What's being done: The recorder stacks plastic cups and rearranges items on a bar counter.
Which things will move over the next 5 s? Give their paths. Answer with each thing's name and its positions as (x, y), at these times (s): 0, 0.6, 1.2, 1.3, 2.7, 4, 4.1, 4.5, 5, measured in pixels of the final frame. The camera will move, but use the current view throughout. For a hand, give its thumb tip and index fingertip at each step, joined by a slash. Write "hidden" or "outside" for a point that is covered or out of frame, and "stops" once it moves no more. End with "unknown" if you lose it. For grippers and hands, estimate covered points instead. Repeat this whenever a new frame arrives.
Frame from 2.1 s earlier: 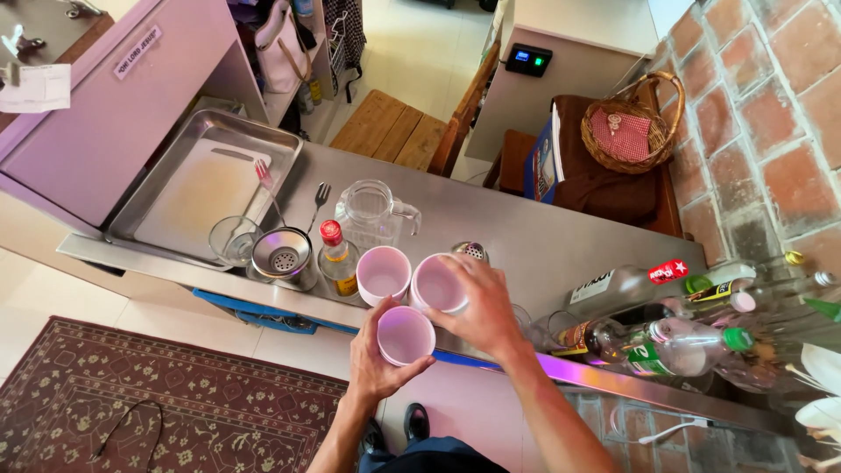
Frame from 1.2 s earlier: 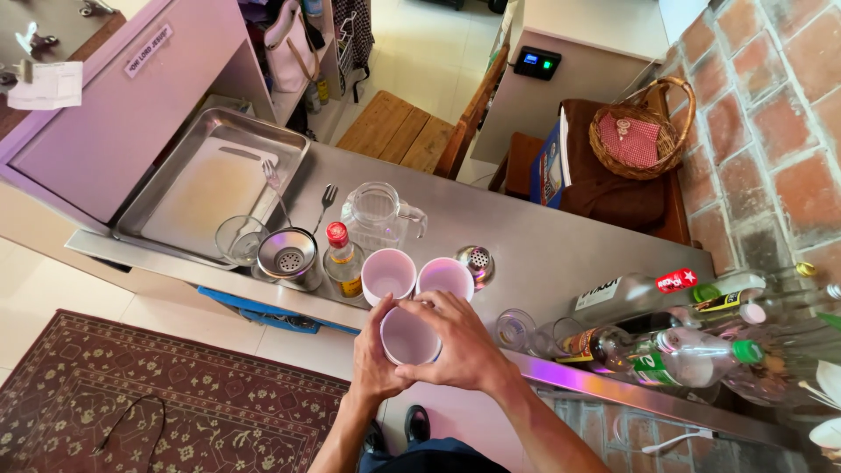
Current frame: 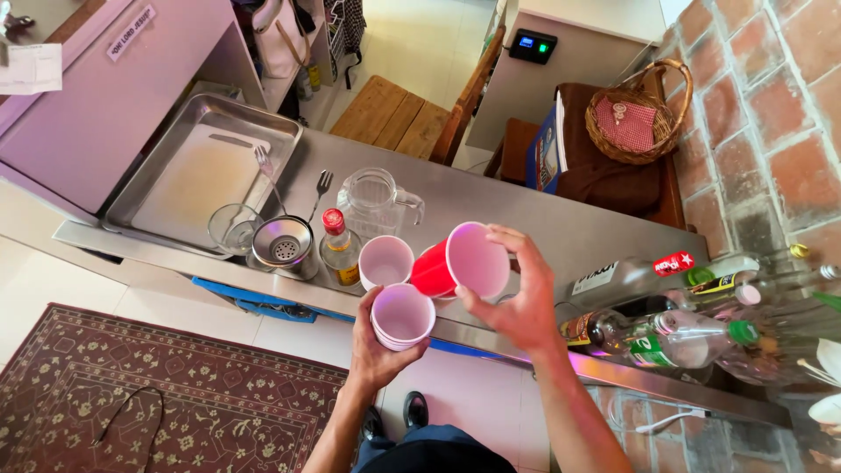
red plastic cup: (467, 263) (439, 269) (437, 261) (437, 261) hidden hidden hidden hidden hidden
red plastic cup: hidden hidden (403, 310) (402, 311) (456, 255) (437, 269) stops
red plastic cup: hidden hidden hidden hidden hidden hidden hidden (407, 311) (471, 253)
right hand: (462, 287)/(488, 236) (420, 295)/(445, 249) (404, 359)/(397, 286) (403, 354)/(397, 287) (447, 293)/(473, 234) (401, 363)/(395, 288) (400, 359)/(396, 287) (406, 354)/(406, 285) (460, 283)/(492, 226)

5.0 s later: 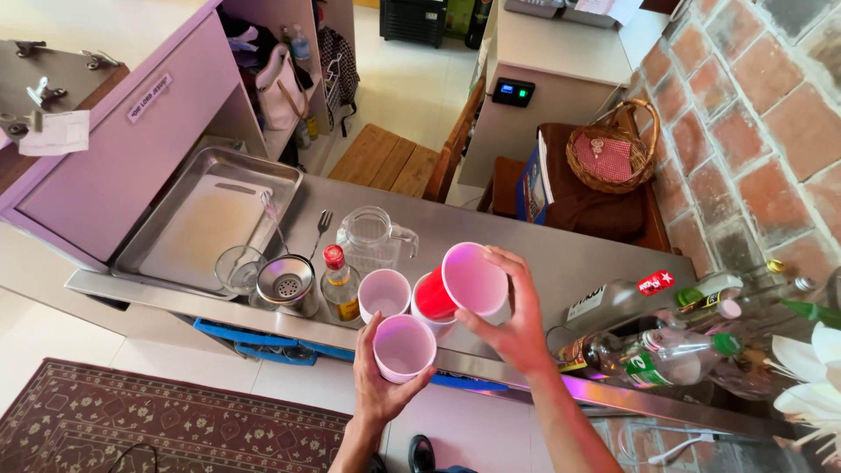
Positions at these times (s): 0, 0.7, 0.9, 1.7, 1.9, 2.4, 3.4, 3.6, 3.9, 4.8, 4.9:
red plastic cup: (467, 281) (438, 296) (438, 296) (438, 296) hidden hidden hidden hidden hidden hidden hidden
red plastic cup: hidden hidden hidden (409, 341) (431, 304) (439, 292) (428, 285) (428, 285) (428, 285) hidden hidden
red plastic cup: hidden hidden hidden hidden hidden hidden hidden (417, 347) (459, 296) (442, 301) (438, 299)
left hand: (433, 368)/(376, 311) (429, 369)/(376, 315) (429, 369)/(377, 315) (436, 378)/(381, 316) (434, 373)/(374, 315) (434, 372)/(378, 315) (432, 376)/(379, 316) (434, 378)/(382, 316) (433, 374)/(373, 315) (435, 380)/(379, 314) (442, 388)/(388, 316)
right hand: (457, 310)/(484, 255) (427, 325)/(445, 274) (428, 323)/(448, 272) (411, 384)/(414, 320) (445, 344)/(456, 283) (432, 326)/(448, 273) (405, 389)/(403, 322) (411, 382)/(411, 319) (452, 321)/(474, 267) (425, 333)/(445, 286) (428, 358)/(441, 308)

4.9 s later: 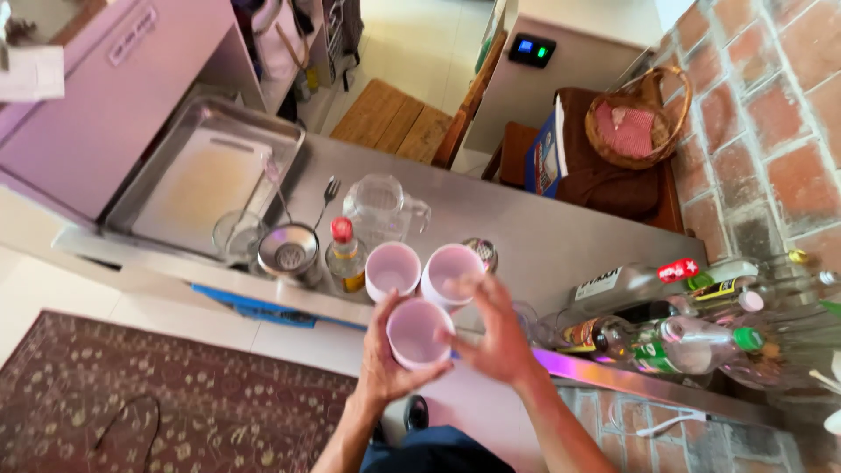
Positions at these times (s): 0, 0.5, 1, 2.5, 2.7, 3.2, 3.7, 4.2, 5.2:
stack of red plastic cups: (419, 334) (453, 332) (431, 327) (345, 320) (343, 324) (370, 324) (371, 323) (374, 324) (357, 320)
red plastic cup: hidden hidden hidden (339, 284) (356, 265) (424, 246) (435, 254) (427, 262) (413, 242)
left hand: (447, 366)/(394, 290) (470, 373)/(436, 286) (430, 369)/(435, 278) (326, 352)/(390, 281) (324, 357)/(391, 287) (343, 355)/(393, 294) (347, 356)/(396, 294) (350, 359)/(396, 291) (347, 358)/(391, 267)
right hand: (435, 336)/(451, 285) (445, 373)/(454, 304) (410, 354)/(446, 298) (317, 311)/(385, 302) (330, 302)/(407, 292) (398, 271)/(463, 258) (412, 276)/(474, 259) (409, 286)/(467, 263) (328, 306)/(395, 275)

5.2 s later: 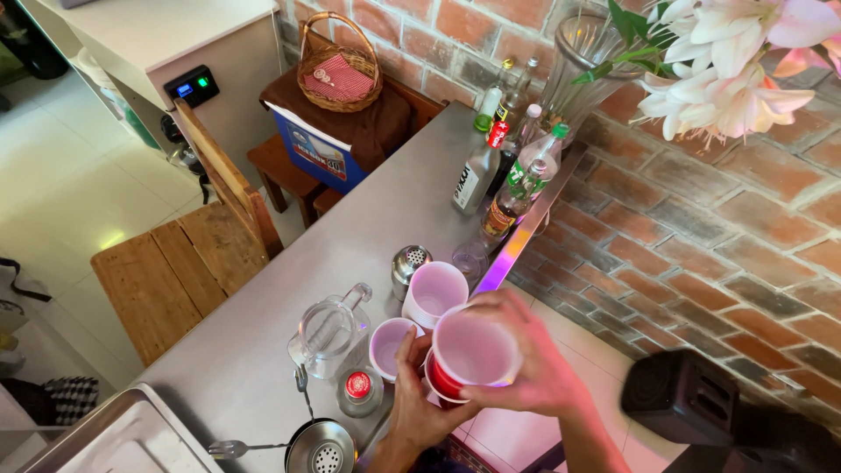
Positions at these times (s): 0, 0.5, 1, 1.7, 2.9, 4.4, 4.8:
stack of red plastic cups: (453, 377) (453, 368) (450, 362) (453, 357) (469, 335) (441, 286) (441, 286)
red plastic cup: (472, 349) (452, 287) (454, 276) (437, 290) (437, 290) hidden hidden
left hand: (485, 399)/(414, 325) (476, 400)/(429, 340) (475, 395)/(430, 338) (478, 385)/(428, 331) (463, 369)/(418, 329) (458, 391)/(427, 357) (443, 407)/(417, 375)
right hand: (465, 393)/(462, 319) (434, 322)/(458, 263) (435, 307)/(461, 254) (434, 317)/(443, 271) (457, 379)/(462, 302) (439, 356)/(436, 329) (415, 360)/(415, 338)

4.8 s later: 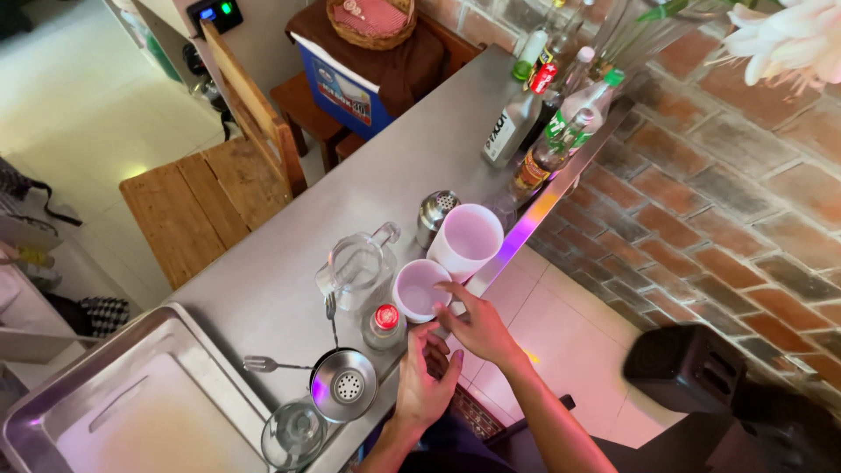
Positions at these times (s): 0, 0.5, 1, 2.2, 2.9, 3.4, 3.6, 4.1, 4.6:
stack of red plastic cups: (422, 289) (424, 290) (432, 294) (533, 345) (525, 337) (486, 332) (467, 333) (462, 322) (458, 319)
red plastic cup: hidden hidden hidden hidden hidden hidden (484, 321) (494, 233) (467, 239)
left hand: (461, 356)/(437, 324) (451, 357)/(431, 328) (448, 355)/(434, 326) (531, 391)/(497, 351) (521, 369)/(476, 296) (498, 355)/(453, 296) (494, 353)/(443, 292) (483, 345)/(433, 286) (479, 347)/(429, 286)
right hand: (436, 309)/(437, 288) (434, 312)/(436, 283) (449, 310)/(442, 278) (545, 364)/(533, 323) (493, 378)/(538, 293) (460, 364)/(488, 299) (464, 359)/(491, 295) (464, 263)/(509, 214) (445, 263)/(475, 212)

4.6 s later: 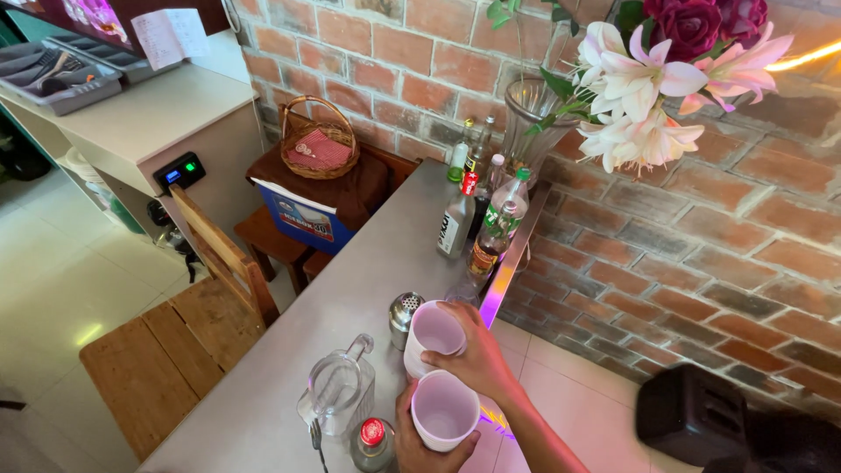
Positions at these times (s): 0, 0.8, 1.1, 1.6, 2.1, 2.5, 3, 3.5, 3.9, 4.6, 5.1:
red plastic cup: hidden hidden (476, 381) (452, 317) (440, 324) (440, 324) (440, 324) (440, 324) hidden hidden hidden
red plastic cup: hidden hidden hidden hidden hidden hidden hidden (487, 336) (445, 335) (442, 324) (442, 324)
red plastic cup: hidden hidden hidden hidden hidden hidden hidden hidden hidden (451, 399) (470, 367)
left hand: (473, 435)/(414, 382) (478, 429)/(426, 377) (478, 431)/(423, 377) (480, 436)/(427, 380) (481, 433)/(424, 375) (479, 430)/(428, 377) (484, 422)/(423, 370) (483, 426)/(428, 370) (474, 426)/(416, 375) (485, 425)/(408, 376) (478, 420)/(419, 372)
right hand: (424, 356)/(440, 304) (433, 450)/(448, 380) (453, 419)/(474, 359) (429, 347)/(446, 299) (429, 367)/(432, 318) (436, 447)/(440, 372) (445, 444)/(443, 369) (479, 381)/(493, 314) (434, 369)/(437, 308) (447, 451)/(434, 372) (459, 413)/(469, 348)

